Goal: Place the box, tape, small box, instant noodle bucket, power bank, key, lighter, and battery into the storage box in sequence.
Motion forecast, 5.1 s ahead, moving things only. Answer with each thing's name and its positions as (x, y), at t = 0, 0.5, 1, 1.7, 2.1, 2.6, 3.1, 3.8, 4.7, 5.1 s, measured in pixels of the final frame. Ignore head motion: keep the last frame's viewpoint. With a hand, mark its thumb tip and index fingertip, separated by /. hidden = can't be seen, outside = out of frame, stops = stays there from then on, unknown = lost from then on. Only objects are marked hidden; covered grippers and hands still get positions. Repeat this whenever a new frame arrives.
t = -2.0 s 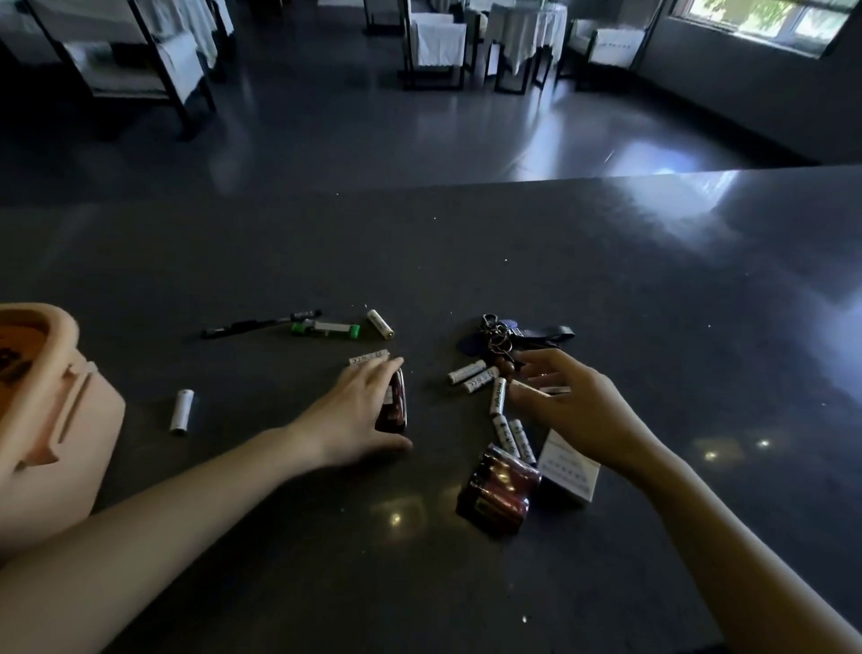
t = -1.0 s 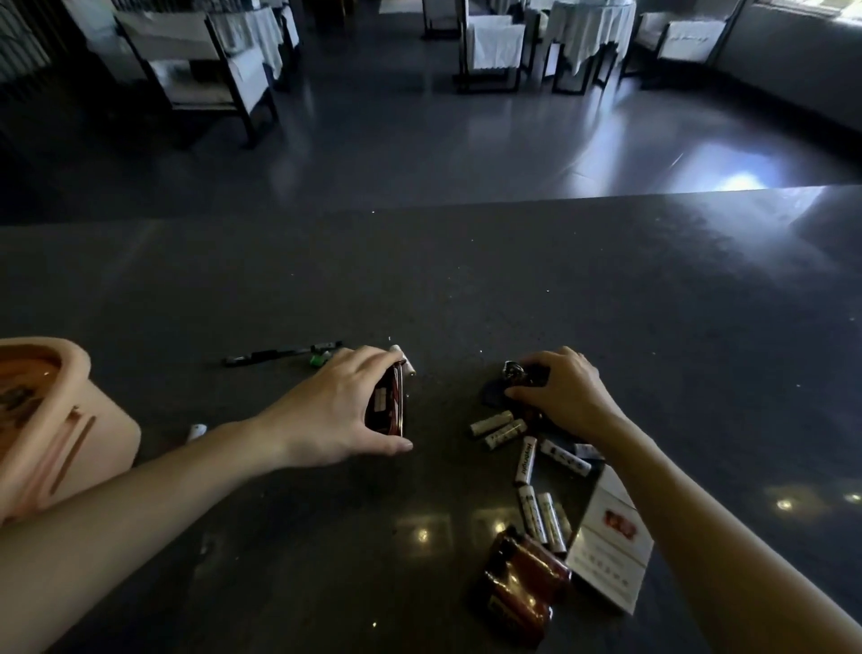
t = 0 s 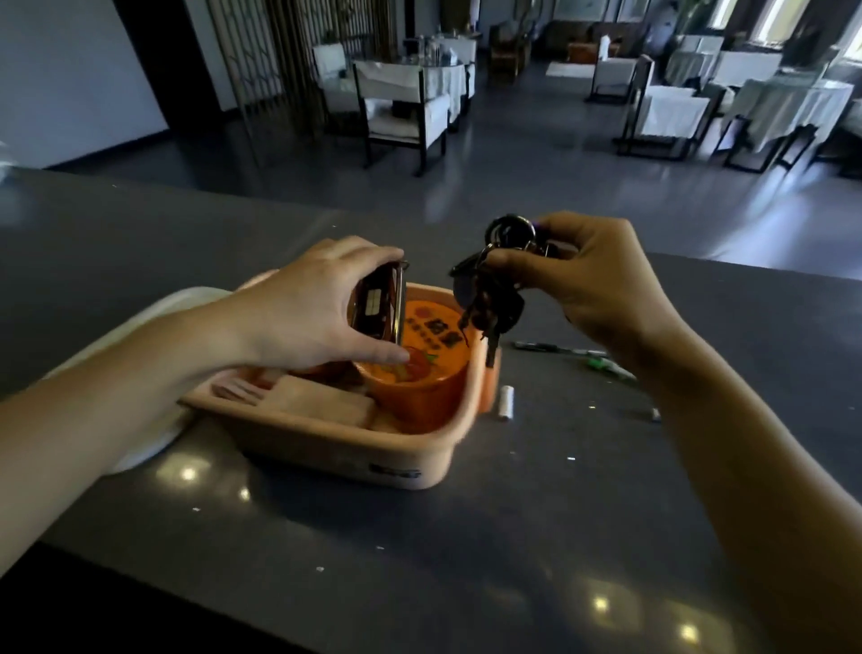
dark red car key fob: (379, 305) (315, 354) (323, 329) (310, 341) (280, 351) (305, 340) (302, 386) (297, 402) stops
bunch of keys: (493, 281) (390, 296) (389, 377) (402, 437) stops
red pack of large batteries: outside outside outside outside outside outside outside outside outside (830, 600)
left hand: (412, 360)/(417, 244) (315, 405)/(371, 317) (322, 373)/(378, 290) (311, 384)/(372, 301) (285, 394)/(329, 310) (308, 375)/(345, 296) (322, 389)/(365, 342) (464, 323)/(487, 284) outside (860, 653)/(854, 558)
right hand: (485, 261)/(494, 243) (377, 273)/(395, 256) (350, 355)/(360, 341) (388, 324)/(391, 313) (363, 303)/(365, 312) (340, 287)/(342, 309) (357, 296)/(360, 319) (521, 335)/(528, 337) outside outside

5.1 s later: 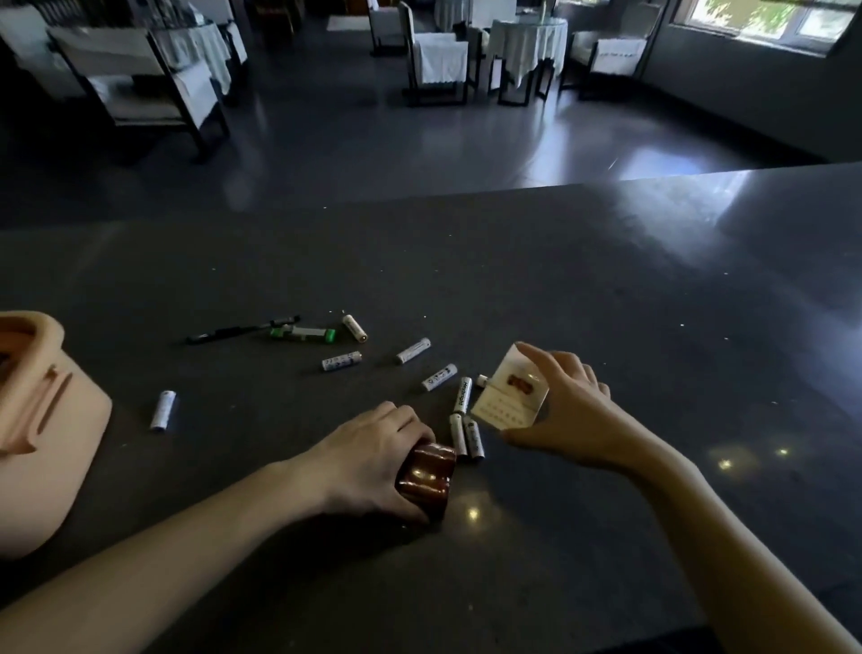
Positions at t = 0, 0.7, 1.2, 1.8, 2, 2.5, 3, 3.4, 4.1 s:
red pack of large batteries: (427, 476) outside outside outside outside outside outside outside outside
white cigarette box: (513, 390) outside outside outside outside outside outside outside outside
left hand: (433, 513)/(447, 432) outside outside outside outside outside outside outside outside
right hand: (498, 436)/(514, 336) outside/(21, 290) outside outside outside outside outside outside outside

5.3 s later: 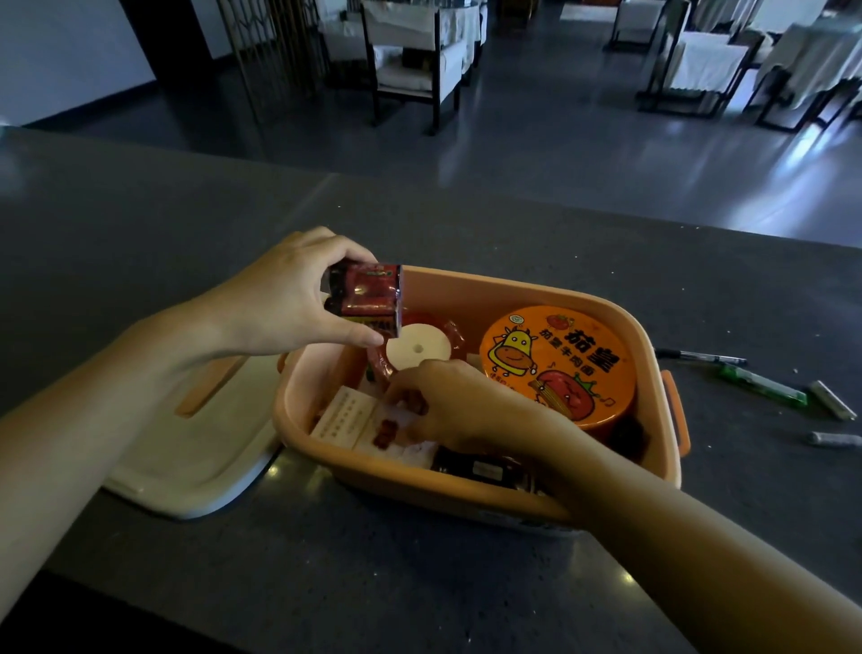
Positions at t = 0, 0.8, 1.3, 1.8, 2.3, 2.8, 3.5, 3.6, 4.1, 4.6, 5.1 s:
red pack of large batteries: (366, 297) (486, 343) (532, 290) (485, 313) (443, 340) (445, 363) (467, 365) stops
left hand: (383, 341)/(386, 263) (510, 398)/(514, 308) (441, 386)/(449, 327) (412, 380)/(429, 303) (459, 374)/(469, 313) (457, 398)/(468, 339) (470, 364)/(480, 310) (477, 339)/(485, 294) (732, 328)/(742, 278) (813, 366)/(797, 320) (695, 362)/(687, 332)
right hand: (388, 417)/(375, 394) (490, 332)/(480, 323) (561, 277)/(543, 272) (494, 299)/(500, 288) (476, 304)/(466, 295) (497, 314)/(470, 312) (537, 299)/(515, 298) (554, 297)/(533, 297) (805, 344)/(793, 324) outside (776, 381)/(769, 361)

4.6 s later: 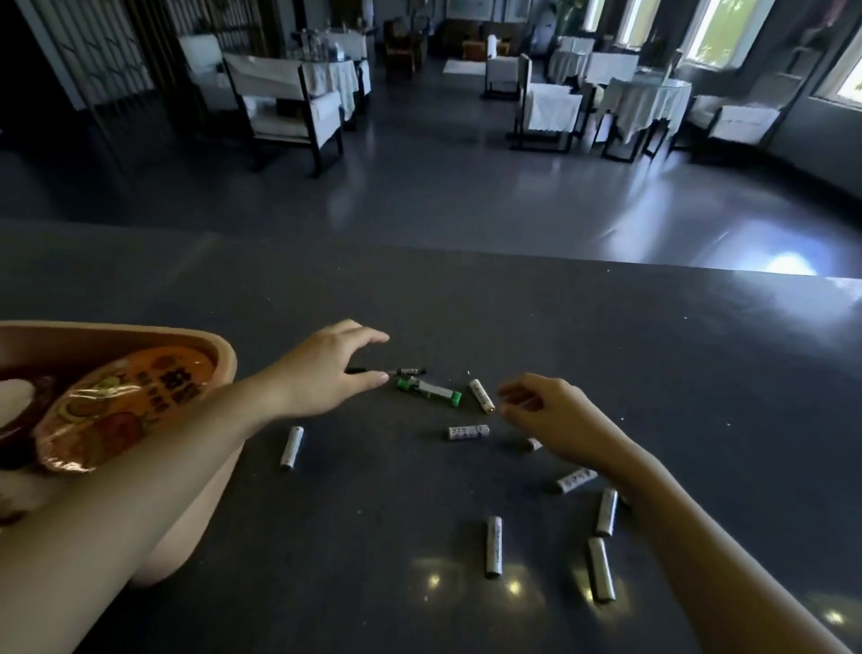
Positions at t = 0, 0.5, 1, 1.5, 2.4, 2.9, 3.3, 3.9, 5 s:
black pen: (391, 371) (393, 373) (395, 337) (91, 307) outside hidden hidden hidden hidden
green lighter: (430, 390) (422, 383) (441, 370) (275, 338) outside outside outside hidden hidden
left hand: (387, 372)/(392, 332) (381, 377)/(385, 350) (380, 347)/(381, 340) (72, 333)/(73, 313) outside outside outside outside (498, 574)/(516, 491)
right hand: (496, 405)/(491, 391) (430, 385)/(433, 368) (442, 375)/(440, 363) (288, 355)/(282, 329) outside/(4, 382) outside outside/(1, 396) outside (619, 603)/(615, 524)

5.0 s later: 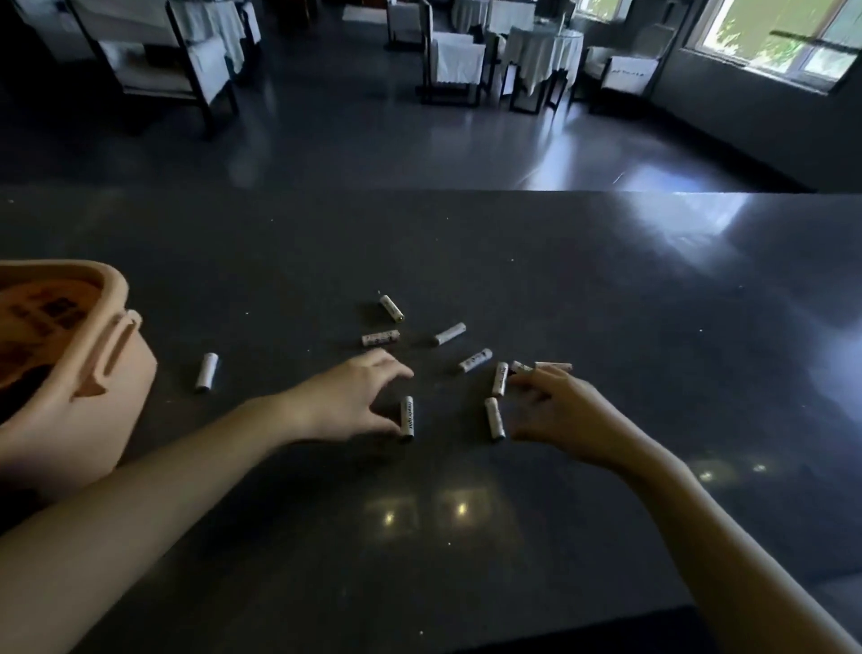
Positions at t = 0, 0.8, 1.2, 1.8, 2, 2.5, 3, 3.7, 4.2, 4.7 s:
white AA battery: (407, 417) (491, 417) (501, 415) (503, 419) (501, 417) (501, 418) (478, 427) (425, 412) (360, 380) outside
white AA battery: (494, 418) (499, 425) (518, 424) (520, 425) (523, 424) (521, 428) (489, 435) (435, 420) (375, 383) outside
white AA battery: (500, 379) (500, 379) (500, 379) (500, 379) (500, 379) (500, 379) (500, 379) (470, 388) (420, 371) (13, 333)
white AA battery: (521, 368) (521, 368) (524, 380) (513, 381) (511, 381) (513, 383) (510, 385) (482, 386) (433, 368) (19, 327)
left hand: (406, 431)/(418, 369) (514, 441)/(517, 384) (528, 441)/(525, 385) (541, 445)/(528, 385) (535, 432)/(524, 385) (533, 443)/(521, 391) (505, 450)/(495, 401) (449, 434)/(448, 384) (379, 405)/(378, 349) outside
right hand: (503, 434)/(500, 381) (531, 395)/(531, 350) (523, 398)/(518, 359) (516, 397)/(507, 363) (514, 398)/(504, 365) (529, 412)/(519, 387) (506, 407)/(500, 354) (467, 406)/(462, 364) (417, 393)/(415, 347) outside

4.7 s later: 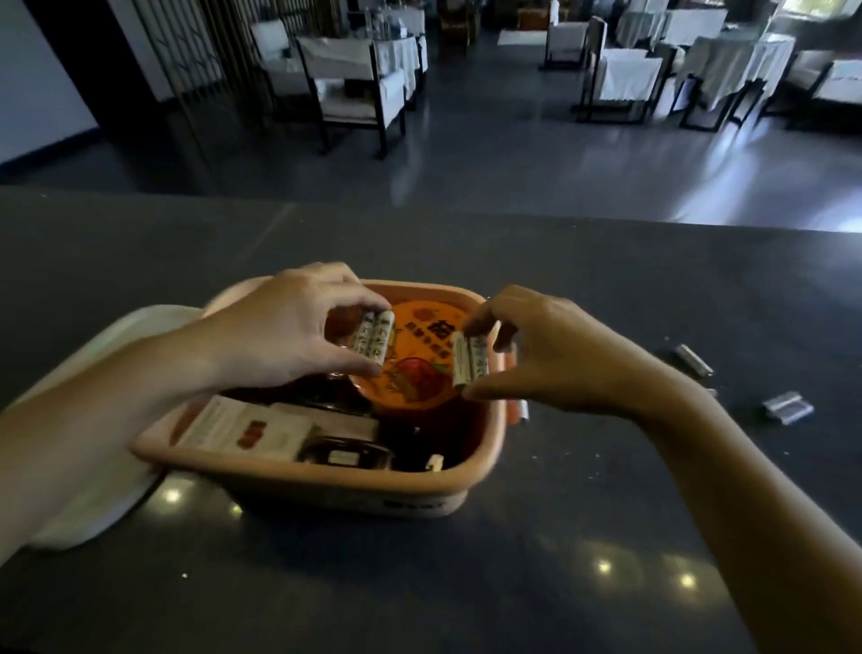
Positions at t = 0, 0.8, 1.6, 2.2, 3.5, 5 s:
white AA battery: (364, 334) (252, 356) (387, 419) hidden hidden hidden
white AA battery: (381, 337) (268, 359) (404, 424) hidden hidden hidden
white AA battery: (461, 359) (344, 374) (463, 420) hidden hidden hidden
white AA battery: (478, 357) (336, 369) (454, 417) hidden hidden hidden
white AA battery: (781, 402) (781, 402) (781, 402) (781, 402) (766, 402) (681, 362)
white AA battery: (795, 411) (795, 411) (795, 411) (795, 411) (770, 412) (688, 361)
white AA battery: (695, 395) (695, 395) (695, 395) (695, 395) (683, 399) (644, 378)
white AA battery: (694, 360) (694, 360) (694, 360) (694, 360) (694, 360) (649, 383)
left hand: (386, 372)/(400, 309) (266, 388)/(295, 332) (408, 457)/(430, 398) (423, 426)/(445, 374) (698, 414)/(686, 372) (676, 393)/(657, 353)
right hand: (460, 390)/(453, 325) (300, 393)/(318, 339) (418, 438)/(431, 388) (456, 421)/(460, 365) (762, 414)/(771, 385) (694, 378)/(664, 330)

